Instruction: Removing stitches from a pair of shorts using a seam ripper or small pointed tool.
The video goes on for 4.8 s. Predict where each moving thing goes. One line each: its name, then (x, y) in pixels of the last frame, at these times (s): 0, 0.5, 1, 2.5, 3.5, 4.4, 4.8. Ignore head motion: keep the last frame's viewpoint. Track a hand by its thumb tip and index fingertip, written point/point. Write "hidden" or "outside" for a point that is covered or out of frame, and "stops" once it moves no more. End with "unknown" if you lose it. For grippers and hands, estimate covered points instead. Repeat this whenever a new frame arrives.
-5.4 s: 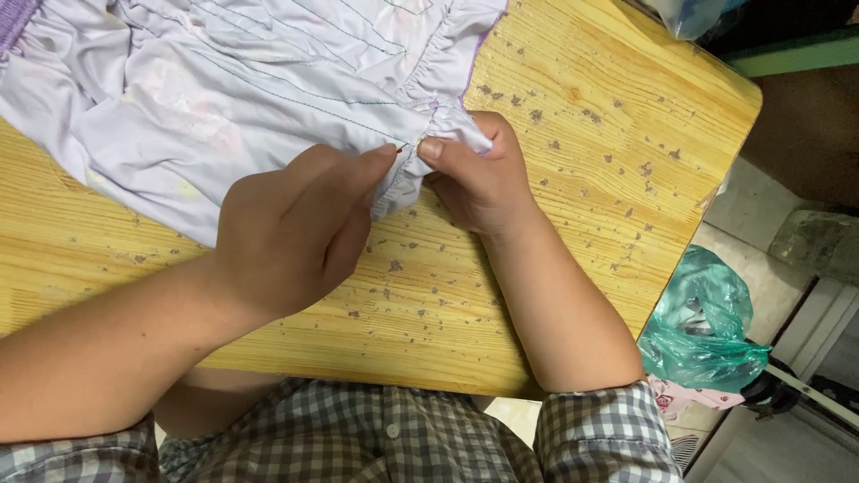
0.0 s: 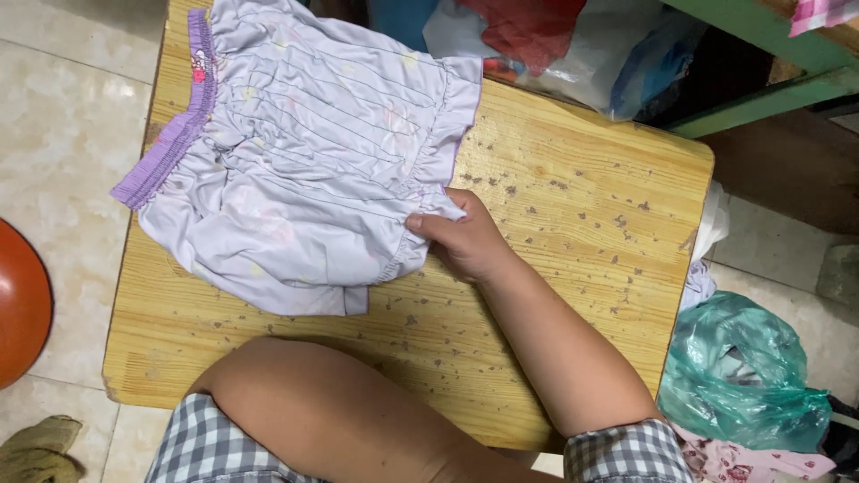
lavender shorts with purple waistband: (302, 161) (306, 165) (310, 173) (309, 189) stops
right hand: (403, 224)/(405, 212) (416, 216)/(409, 199) (431, 210)/(419, 182) (420, 218)/(420, 206) (421, 219)/(419, 203) (423, 220)/(417, 200) (417, 222)/(410, 190)

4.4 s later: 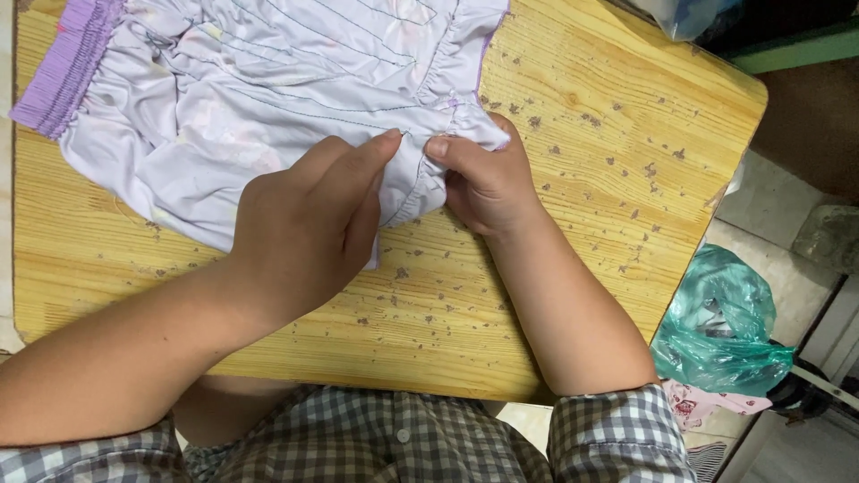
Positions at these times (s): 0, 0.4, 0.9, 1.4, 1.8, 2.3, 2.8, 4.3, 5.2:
lavender shorts with purple waistband: (275, 94) (276, 93) (278, 94) (278, 95) (283, 95) (281, 94) (281, 95) (295, 99) (293, 97)
right hand: (428, 147)/(421, 119) (421, 150)/(411, 105) (422, 145)/(416, 102) (421, 148)/(414, 108) (425, 146)/(432, 136) (425, 146)/(417, 103) (426, 144)/(419, 102) (427, 138)/(416, 89) (424, 139)/(418, 91)

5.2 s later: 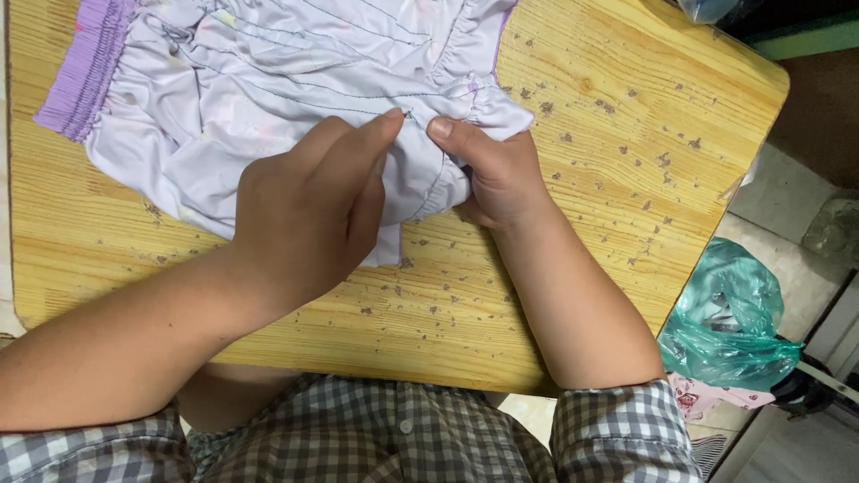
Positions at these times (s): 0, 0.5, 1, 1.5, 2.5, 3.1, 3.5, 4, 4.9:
seam ripper with cream handle: (405, 114) (407, 123) (405, 121) (403, 114) (385, 86) (407, 125) (406, 122) (401, 113) (401, 114)
left hand: (362, 166)/(389, 123) (362, 173)/(393, 133) (360, 171)/(392, 128) (354, 162)/(388, 124) (349, 137)/(371, 92) (365, 168)/(392, 134) (364, 167)/(392, 130) (354, 163)/(387, 123) (356, 162)/(387, 123)
right hand: (432, 126)/(426, 75) (436, 123)/(429, 70) (436, 123)/(429, 69) (435, 123)/(428, 68) (436, 128)/(418, 83) (435, 117)/(429, 57) (433, 122)/(426, 66) (436, 122)/(426, 58) (435, 115)/(426, 56)

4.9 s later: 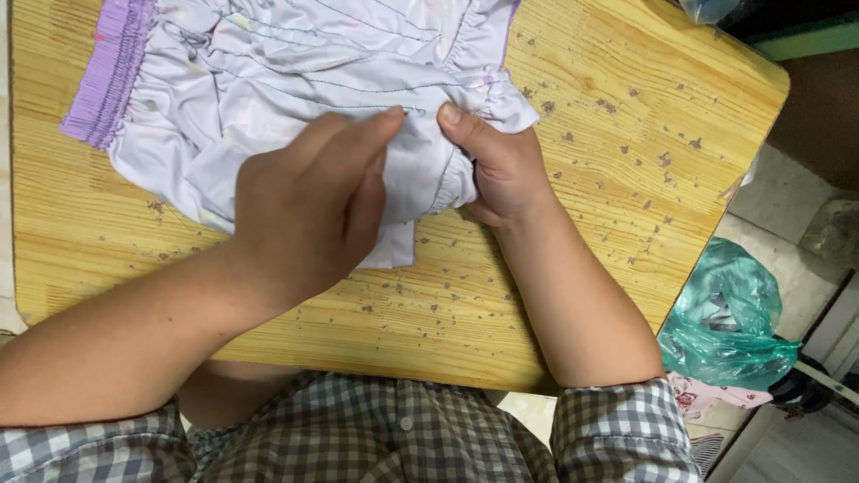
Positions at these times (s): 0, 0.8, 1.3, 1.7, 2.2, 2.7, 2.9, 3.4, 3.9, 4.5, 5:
lavender shorts with purple waistband: (310, 78) (312, 78) (334, 49) (347, 38) (345, 55) (340, 66) (340, 66) (338, 65) (338, 64) (339, 58) (342, 57)
seam ripper with cream handle: (405, 113) (402, 102) (342, 95) (365, 97) (412, 98) (412, 116) (414, 115) (412, 112) (411, 107) (410, 110) (380, 110)
left hand: (360, 160)/(391, 122) (361, 149)/(386, 105) (373, 95)/(378, 94) (378, 92)/(386, 62) (375, 135)/(396, 89) (368, 157)/(398, 117) (369, 157)/(397, 115) (369, 157)/(397, 115) (366, 151)/(397, 111) (367, 156)/(398, 112) (350, 144)/(370, 103)
right hand: (439, 114)/(430, 54) (438, 119)/(427, 55) (436, 129)/(429, 79) (424, 126)/(428, 60) (445, 112)/(445, 45) (436, 120)/(445, 54) (436, 120)/(443, 50) (434, 118)/(442, 50) (439, 116)/(445, 50) (437, 116)/(444, 48) (430, 121)/(439, 47)

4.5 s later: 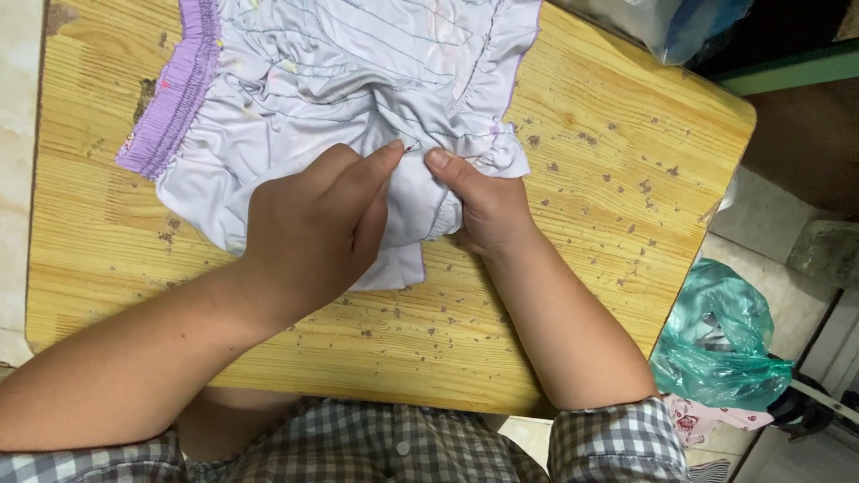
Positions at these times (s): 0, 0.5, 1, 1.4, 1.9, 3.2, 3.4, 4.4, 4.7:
seam ripper with cream handle: (405, 149) (378, 153) (413, 149) (415, 155) (413, 150) (412, 148) (414, 146) (402, 149) (410, 142)
left hand: (366, 190)/(394, 151) (351, 183)/(370, 148) (374, 185)/(399, 152) (379, 197)/(400, 160) (373, 194)/(399, 157) (369, 193)/(397, 153) (372, 190)/(398, 154) (366, 186)/(385, 157) (368, 184)/(397, 149)
right hand: (430, 154)/(435, 94) (424, 158)/(431, 93) (441, 157)/(436, 111) (438, 150)/(431, 115) (435, 151)/(433, 105) stops

